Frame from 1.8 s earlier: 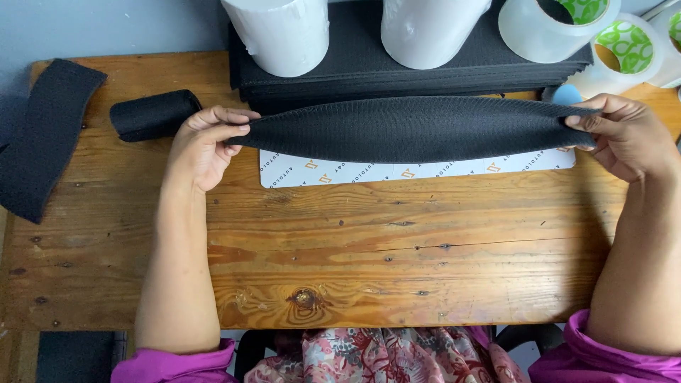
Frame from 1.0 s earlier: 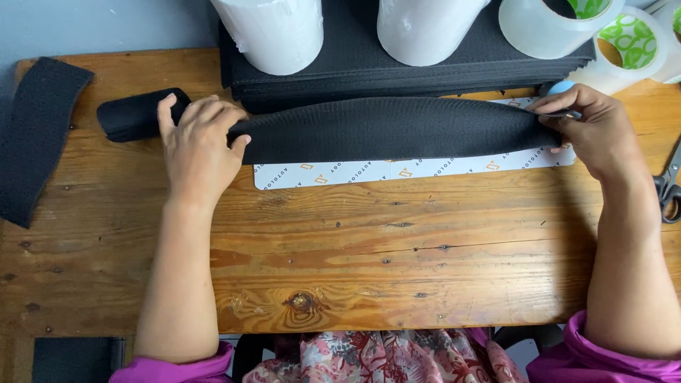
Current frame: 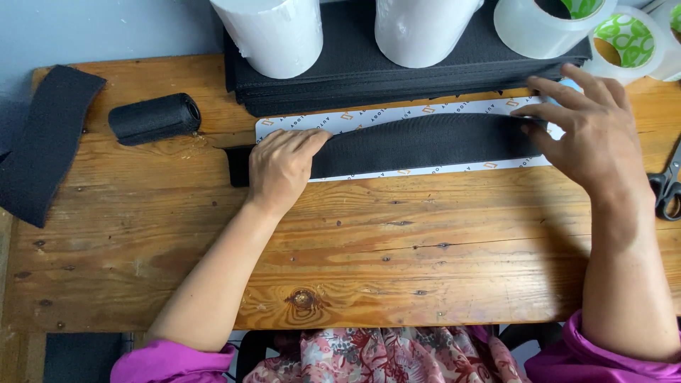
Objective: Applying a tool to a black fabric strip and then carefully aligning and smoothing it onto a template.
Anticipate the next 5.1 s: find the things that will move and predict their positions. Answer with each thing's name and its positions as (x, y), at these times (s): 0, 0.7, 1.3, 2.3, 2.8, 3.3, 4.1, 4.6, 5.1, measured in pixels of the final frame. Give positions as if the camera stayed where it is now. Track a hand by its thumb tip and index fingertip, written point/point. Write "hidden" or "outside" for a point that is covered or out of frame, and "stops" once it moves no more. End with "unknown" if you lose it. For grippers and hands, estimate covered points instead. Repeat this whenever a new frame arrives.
long black fabric strip: (387, 147) (386, 151) (387, 151) (393, 151) (394, 152) (393, 152) (410, 140) stops
left hand: (307, 137)/(330, 133) (314, 133)/(332, 121) (394, 172)/(397, 131) (392, 170)/(402, 133) (391, 169)/(402, 134) (391, 168)/(406, 137) (395, 171)/(398, 124) (353, 145)/(382, 132) (367, 155)/(378, 127)
right hand: (532, 120)/(524, 112) (437, 166)/(418, 130) (451, 175)/(447, 120) (472, 187)/(478, 124) (515, 150)/(501, 126) (515, 148)/(516, 137) (478, 136)/(473, 110) (483, 140)/(472, 107) (428, 187)/(417, 135)

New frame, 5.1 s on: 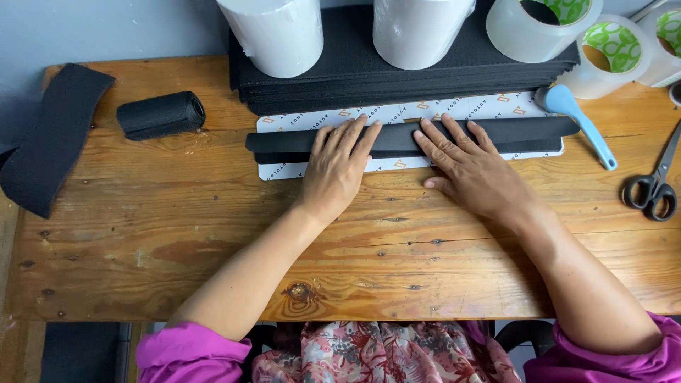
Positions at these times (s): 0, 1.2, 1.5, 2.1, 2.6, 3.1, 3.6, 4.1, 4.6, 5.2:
long black fabric strip: (410, 139) (413, 140) (411, 139) (411, 140) (407, 139) (405, 146) (404, 144) (400, 141) (397, 141) (373, 138)
left hand: (366, 152)/(377, 125) (343, 176)/(290, 128) (346, 174)/(348, 129) (376, 199)/(363, 139) (375, 198)/(363, 139) (374, 197)/(364, 141) (367, 191)/(357, 137) (363, 186)/(351, 133) (363, 187)/(350, 132) (286, 139)/(295, 108)
right hand: (424, 184)/(415, 134) (422, 185)/(415, 135) (422, 185)/(416, 133) (403, 192)/(396, 137) (443, 145)/(444, 113) (442, 139)/(431, 117) (426, 176)/(433, 113) (470, 168)/(497, 104) (495, 158)/(510, 107) (524, 126)/(535, 128)

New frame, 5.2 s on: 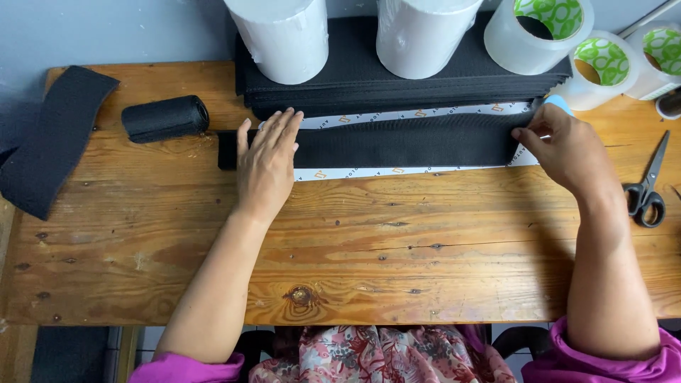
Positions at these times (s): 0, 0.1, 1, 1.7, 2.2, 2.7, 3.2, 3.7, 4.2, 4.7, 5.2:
long black fabric strip: (375, 144) (375, 147) (415, 132) (411, 123) (410, 119) (388, 126) (384, 120) (409, 115) (405, 117) (406, 120) (401, 120)
left hand: (289, 144)/(299, 114) (281, 138)/(298, 118) (258, 135)/(257, 111) (250, 118)/(246, 112) (246, 120)/(237, 105) (229, 122)/(223, 121) (226, 111)/(218, 105) (250, 125)/(250, 119) (245, 120)/(243, 109) (242, 129)/(240, 120) (239, 125)/(238, 120)
right hand: (519, 135)/(530, 136) (517, 129)/(529, 128) (571, 110)/(593, 107) (576, 108)/(595, 104) (577, 115)/(594, 103) (553, 118)/(551, 115) (545, 120)/(553, 112) (573, 108)/(584, 110) (567, 123)/(579, 112) (565, 120)/(572, 115) (566, 108)/(563, 112)

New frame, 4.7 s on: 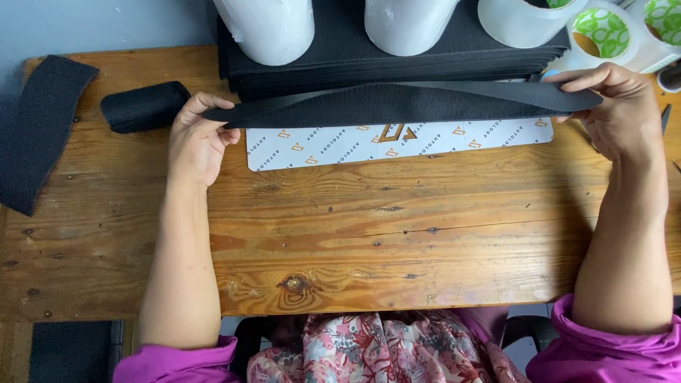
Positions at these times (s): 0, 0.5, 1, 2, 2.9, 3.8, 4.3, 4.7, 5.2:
long black fabric strip: (398, 103) (393, 104) (391, 116) (391, 109) (386, 110) stops
left hand: (228, 118)/(225, 109) (225, 114)/(222, 108) (233, 118)/(226, 113) (234, 110)/(224, 112) (229, 102)/(224, 108) (224, 108)/(214, 103) (222, 110)/(213, 103) (225, 110)/(216, 102) (229, 109)/(222, 105)
right hand: (563, 99)/(571, 93) (565, 86)/(561, 91) (541, 107)/(549, 105) (554, 101)/(563, 97) (537, 111)/(545, 110) (551, 87)/(551, 84) (536, 91)/(550, 74) (541, 85)/(550, 86) (543, 84)/(548, 86)

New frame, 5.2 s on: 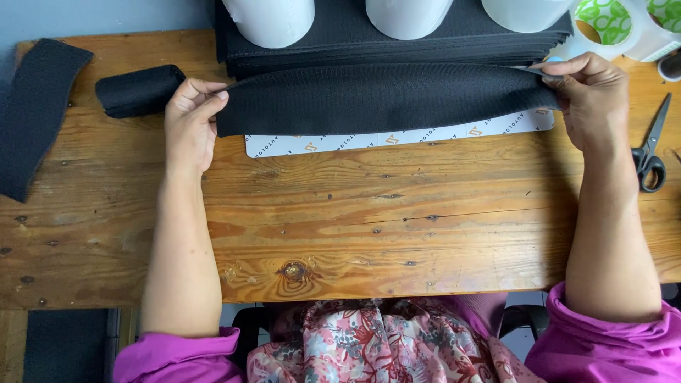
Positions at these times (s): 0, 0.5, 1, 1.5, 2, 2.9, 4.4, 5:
long black fabric strip: (387, 98) (386, 102) (385, 118) (385, 122) (381, 127) (389, 119) stops
left hand: (227, 94)/(220, 89) (227, 98)/(221, 94) (275, 123)/(265, 95) (286, 117)/(293, 120) (295, 113)/(315, 110) (353, 104)/(357, 109) (358, 141)/(387, 108) (358, 140)/(388, 107)
right hand: (545, 71)/(551, 72) (545, 76)/(547, 78) (538, 83)/(537, 84) (547, 97)/(541, 83) (475, 122)/(482, 98) (469, 103)/(440, 79) (420, 157)/(412, 111) (453, 168)/(463, 105)

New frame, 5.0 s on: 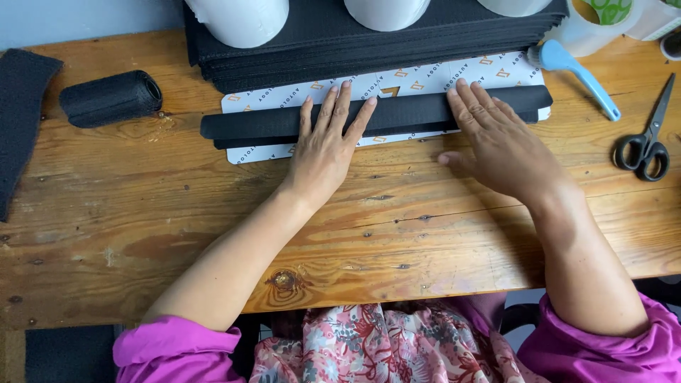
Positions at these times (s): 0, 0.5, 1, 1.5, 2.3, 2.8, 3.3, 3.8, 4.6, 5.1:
left hand: (344, 137)/(372, 102) (331, 137)/(372, 98) (333, 134)/(375, 101) (346, 152)/(330, 97) (328, 157)/(312, 107) (323, 154)/(294, 102) (314, 152)/(256, 95) (318, 152)/(309, 99) (391, 158)/(383, 108) (390, 158)/(384, 108)
right hand: (443, 162)/(452, 94) (475, 137)/(514, 76) (421, 145)/(447, 63) (411, 158)/(431, 89) (414, 158)/(432, 92) (414, 157)/(431, 90) (415, 155)/(434, 90) (413, 156)/(431, 91) (399, 157)/(418, 86) (413, 158)/(435, 85)

